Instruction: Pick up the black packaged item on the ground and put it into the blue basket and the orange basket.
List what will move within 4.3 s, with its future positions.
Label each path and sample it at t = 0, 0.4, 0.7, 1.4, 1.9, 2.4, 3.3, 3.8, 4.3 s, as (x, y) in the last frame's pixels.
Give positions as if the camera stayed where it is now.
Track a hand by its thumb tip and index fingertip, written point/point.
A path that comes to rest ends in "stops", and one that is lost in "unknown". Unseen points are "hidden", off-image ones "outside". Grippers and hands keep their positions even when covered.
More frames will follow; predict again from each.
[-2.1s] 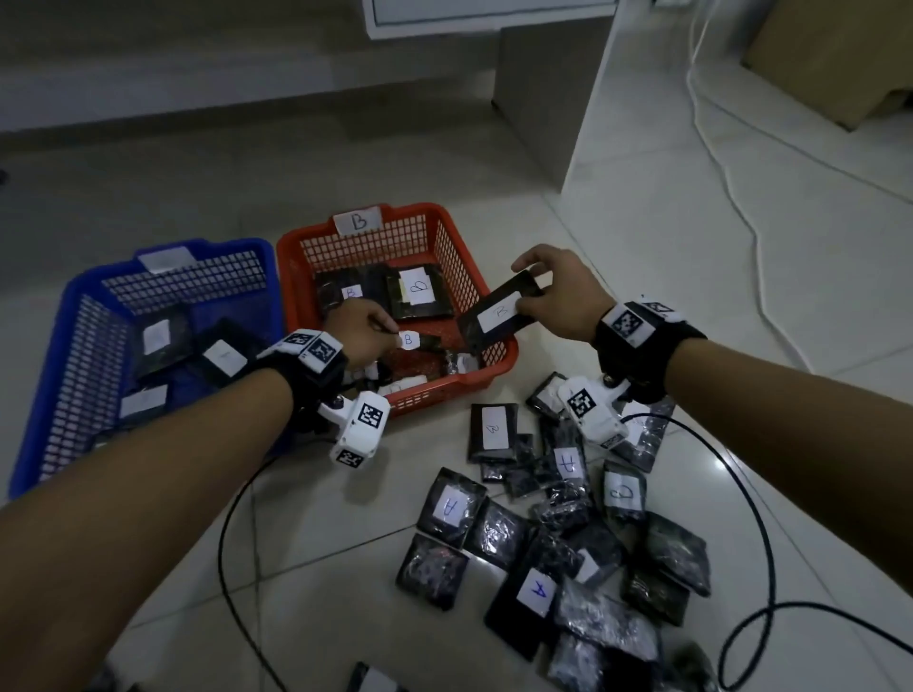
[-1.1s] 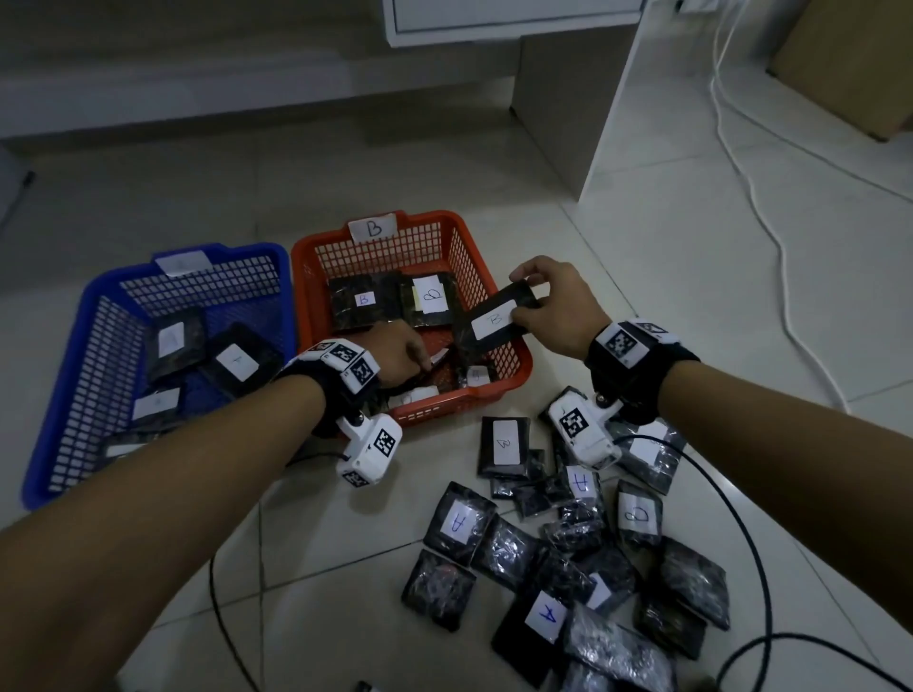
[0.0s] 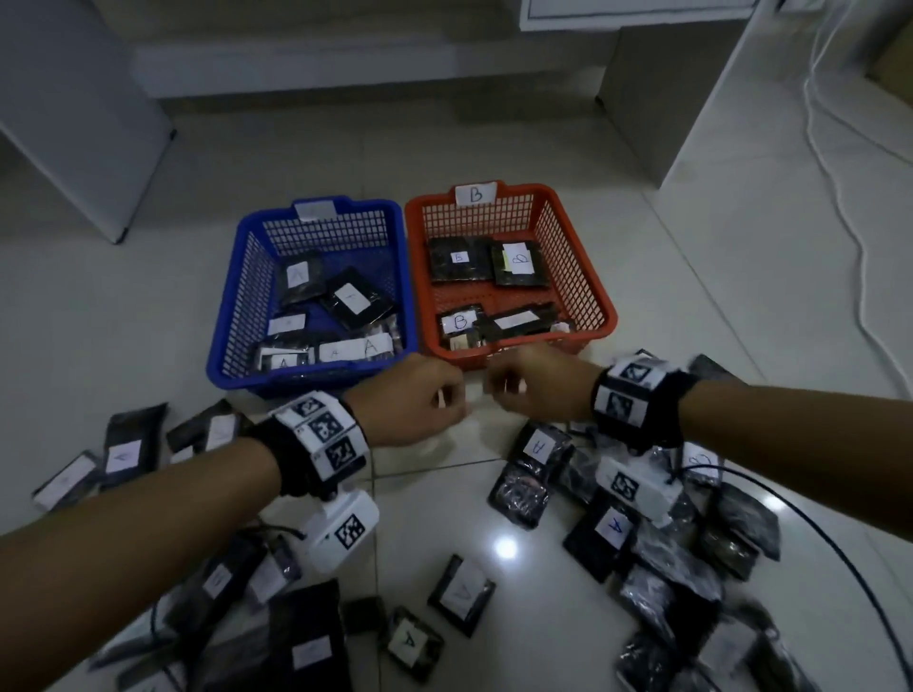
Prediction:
square black packet labeled B: (519, 495) (508, 495) (435, 454) (402, 448) (359, 378) (250, 338) (392, 307) (464, 325) (458, 335)
square black packet with blue A: (539, 447) (539, 447) (539, 447) (541, 451) (453, 377) (346, 319) (336, 337) (331, 347) (331, 347)
left hand: (470, 406)/(458, 413) (439, 491)/(443, 483) (418, 450)/(409, 408) (392, 443)/(395, 434) (348, 371)/(349, 352) (235, 329)/(232, 314) (374, 309)/(366, 283) (441, 383)/(446, 340) (402, 388)/(400, 346)
right hand: (501, 399)/(489, 393) (522, 528)/(475, 479) (456, 471)/(420, 433) (549, 462)/(510, 436) (456, 369)/(456, 363) (348, 315)/(346, 288) (399, 300)/(401, 291) (471, 325)/(475, 307) (470, 303)/(462, 285)

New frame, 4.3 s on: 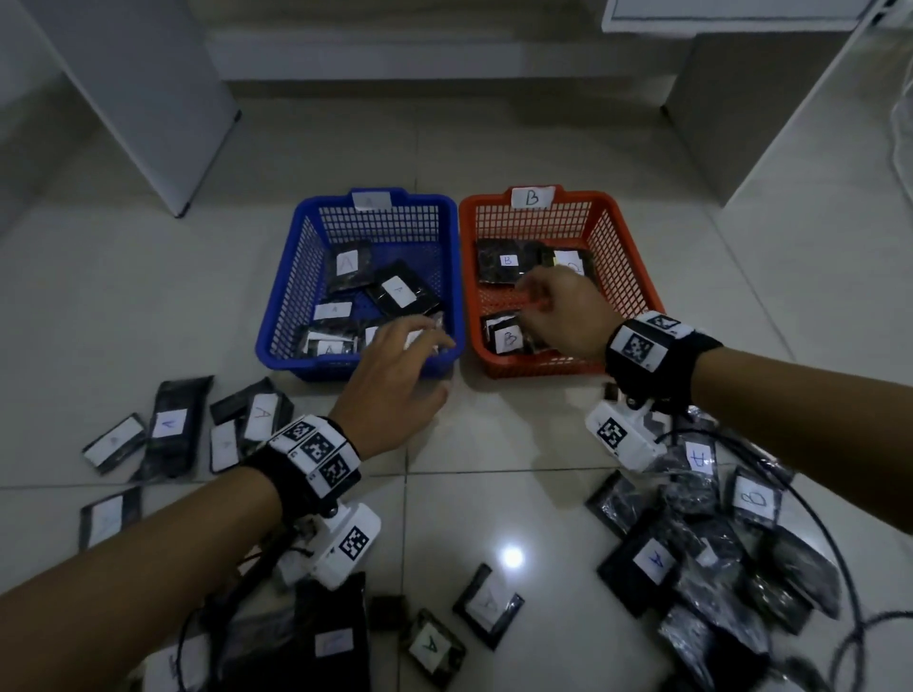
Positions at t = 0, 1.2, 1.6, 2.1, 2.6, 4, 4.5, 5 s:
black packet with wide A label: (488, 604) (438, 456) (400, 346) (409, 326) (409, 339) stops
large black packet with small A label: (332, 635) (333, 494) (316, 343) (357, 333) (354, 333) (334, 339) stops
black packet with long A label: (264, 415) (264, 415) hidden hidden hidden (253, 437) (214, 449) (224, 410)
black packet with long B label: (181, 527) (181, 527) (181, 527) (181, 527) (181, 527) (181, 527) (211, 519) (281, 451)
left hand: (447, 387)/(450, 345) (340, 466)/(338, 437) (302, 321)/(322, 292) (348, 322)/(372, 293) (353, 330)/(366, 310) (253, 437)/(253, 408) (205, 437)/(202, 407) (211, 400)/(207, 388)
right hand: (524, 308)/(517, 289) (438, 453)/(427, 440) (407, 346)/(396, 316) (415, 315)/(423, 304) (421, 324)/(414, 311) (277, 500)/(281, 471) (279, 506)/(272, 482) (348, 440)/(338, 428)

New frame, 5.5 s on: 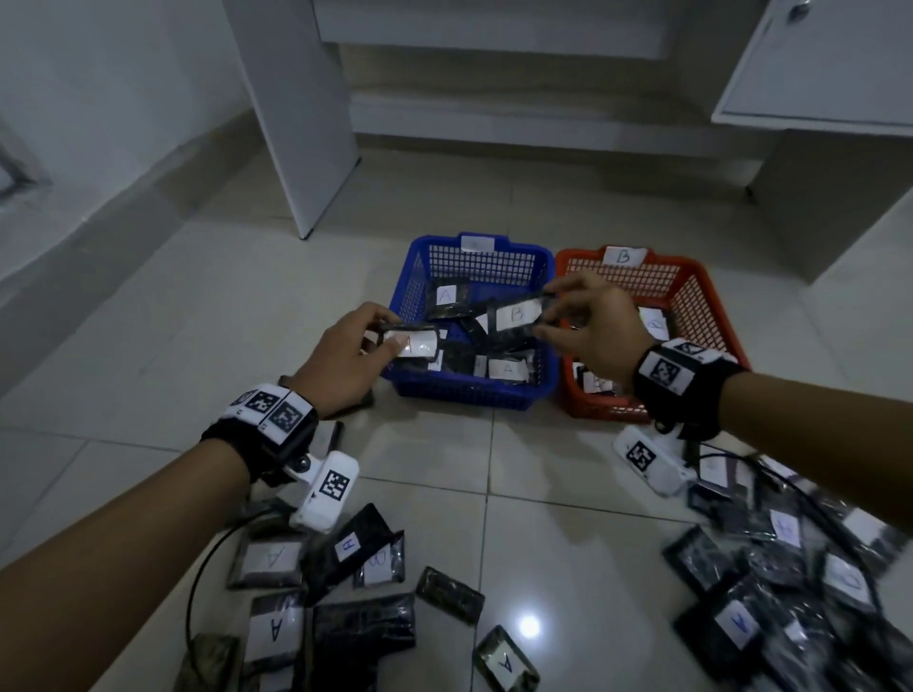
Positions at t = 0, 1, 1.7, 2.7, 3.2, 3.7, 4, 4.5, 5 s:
black packet with long A label: (412, 344) (468, 310) (441, 325) stops
black packet with long B label: (516, 315) (650, 320) (645, 337) (663, 386) stops
long black packet with small blue A: (347, 545) (347, 545) (347, 545) (349, 545) (351, 545) (367, 524) (383, 518) (403, 499) (429, 374)
slim black packet with white label: (449, 594) (449, 594) (449, 594) (449, 594) (447, 588) (471, 533) (476, 521) (482, 497) (492, 378)
left hand: (401, 333)/(400, 322) (465, 301)/(455, 300) (433, 316)/(429, 315) (476, 413)/(480, 406) (378, 521)/(376, 492) (385, 500)/(378, 492) (399, 494)/(398, 486) (404, 475)/(409, 440) (414, 360)/(410, 337)
right hand: (539, 330)/(546, 325) (667, 330)/(679, 329) (663, 338)/(668, 342) (648, 360)/(639, 357) (451, 619)/(446, 569) (471, 565)/(486, 528) (477, 541)/(487, 521) (487, 503)/(483, 484) (502, 384)/(498, 357)

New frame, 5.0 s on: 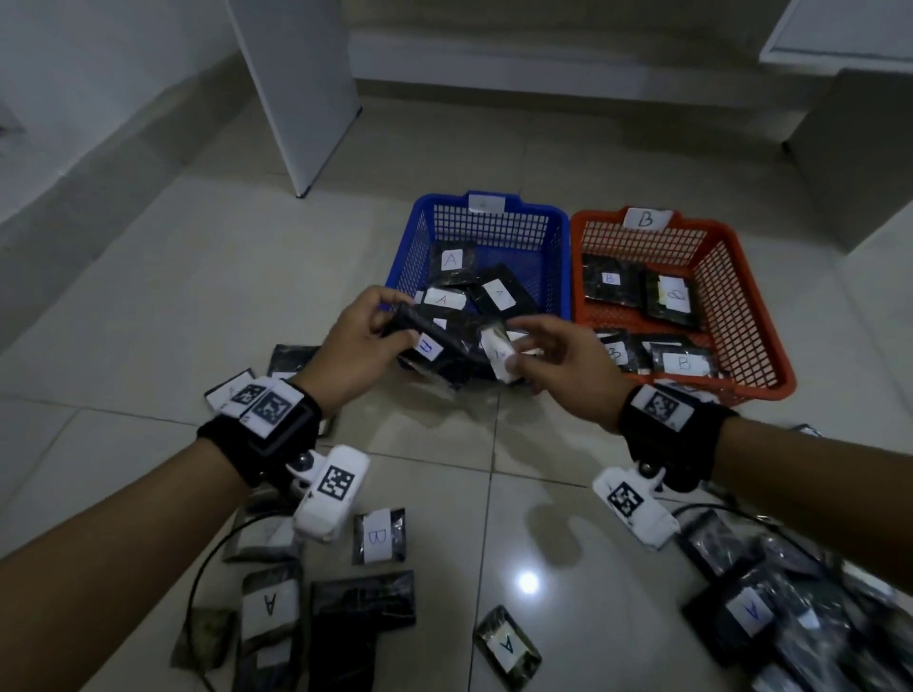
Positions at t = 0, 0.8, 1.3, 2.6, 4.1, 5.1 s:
long black packet with small blue A: (431, 347) (446, 329) hidden (434, 327) stops
slim black packet with white label: (499, 351) (530, 301) (645, 326) hidden hidden hidden
small packet with yellowish A label: (506, 646) (506, 646) (506, 646) (506, 646) (495, 329) (497, 334)
small black packet with wide B label: (379, 535) (379, 535) (379, 535) (386, 532) (407, 450) (607, 318)
left hand: (415, 331)/(411, 306) (437, 318)/(448, 312) (510, 350)/(510, 343) (404, 536)/(405, 490) (415, 438)/(412, 425) (520, 387)/(519, 354)
right hand: (511, 359)/(506, 329) (551, 290)/(553, 284) (668, 307)/(667, 306) (469, 531)/(459, 504) (502, 331)/(516, 334) (620, 322)/(613, 302)

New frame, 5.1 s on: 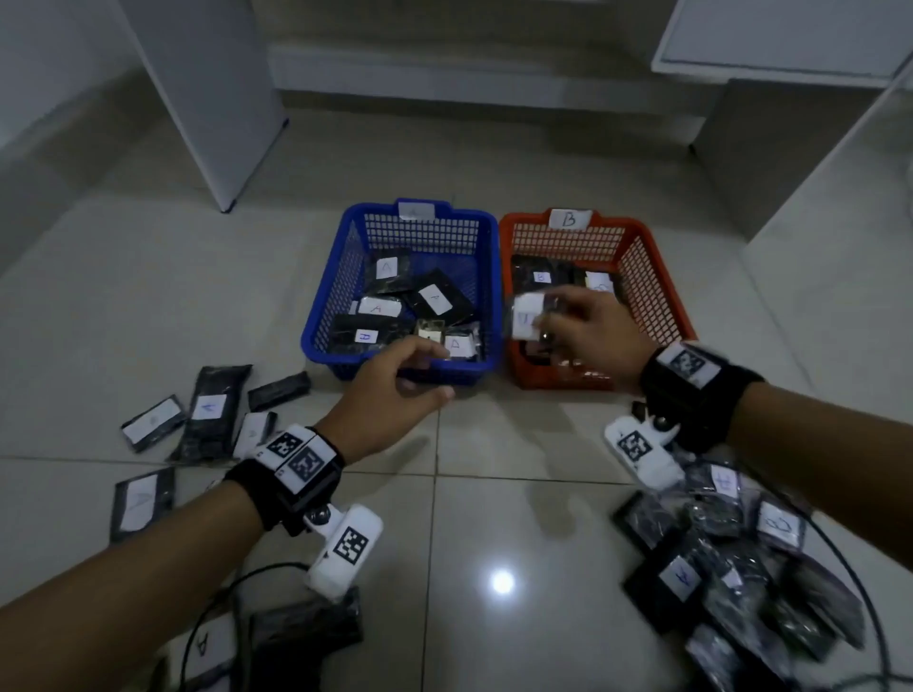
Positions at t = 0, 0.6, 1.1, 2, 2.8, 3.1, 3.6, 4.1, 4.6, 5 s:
small black packet with wide B label: (529, 315) (547, 350) (540, 354) stops
long glossy black packet labeled A: (211, 411) (211, 411) (211, 411) (220, 404) (185, 402) (218, 369) (313, 305) (393, 286) (383, 299) (378, 298)
slim black packet labeled A: (278, 391) (278, 391) (278, 391) (272, 375) (271, 390) (304, 389) (485, 278) (466, 293) (450, 309) (449, 315)
left hand: (450, 390)/(446, 356) (441, 419)/(443, 400) (335, 440)/(336, 422) (229, 431)/(195, 383) (181, 424)/(160, 392) (204, 393)/(190, 359) (302, 313)/(311, 277) (383, 293)/(389, 269) (363, 286)/(388, 278) (349, 284)/(369, 273)
right hand: (541, 319)/(533, 300) (557, 354)/(563, 350) (527, 293)/(529, 294) (301, 421)/(269, 384) (286, 394)/(280, 392) (316, 371)/(298, 370) (498, 268)/(493, 260) (477, 279)/(479, 274) (463, 293)/(463, 292) (466, 269)/(456, 273)

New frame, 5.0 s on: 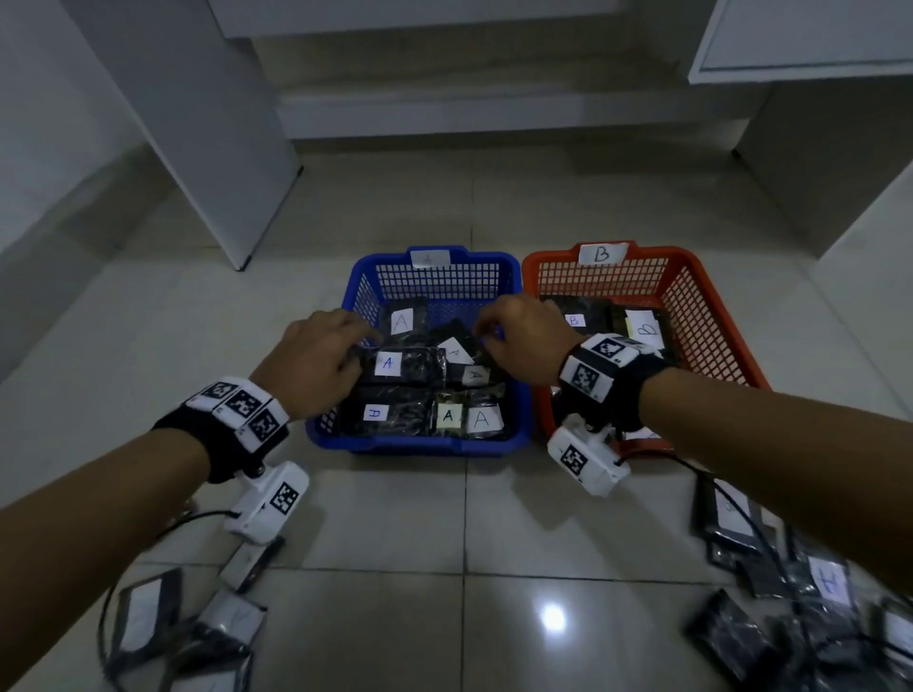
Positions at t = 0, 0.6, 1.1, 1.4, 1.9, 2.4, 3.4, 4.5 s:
small black packet with large white label: (250, 564) (255, 552) (191, 514) (170, 517) (260, 467) (400, 421) (383, 426) (383, 426)
small black packet labeled A: (230, 619) (230, 619) (230, 619) (231, 622) (321, 543) (471, 415) (469, 435) (469, 435)
flat black packet labeled A: (133, 618) (133, 618) (133, 618) (133, 618) hidden hidden (137, 621) (237, 554)
small glossy black packet: hidden hidden (182, 656) (182, 656) (182, 656) (182, 656) (182, 656) (320, 576)
left hand: (353, 360)/(375, 343) (253, 558)/(254, 531) (195, 508)/(186, 491) (169, 515)/(172, 478) (260, 467)/(259, 445) (398, 413)/(397, 398) (156, 622)/(143, 578) (247, 549)/(238, 526)
right hand: (485, 333)/(474, 336) (408, 583)/(386, 572) (284, 591)/(284, 575) (242, 629)/(204, 599) (322, 541)/(303, 509) (477, 408)/(487, 394) (277, 619)/(268, 599) (332, 576)/(317, 561)

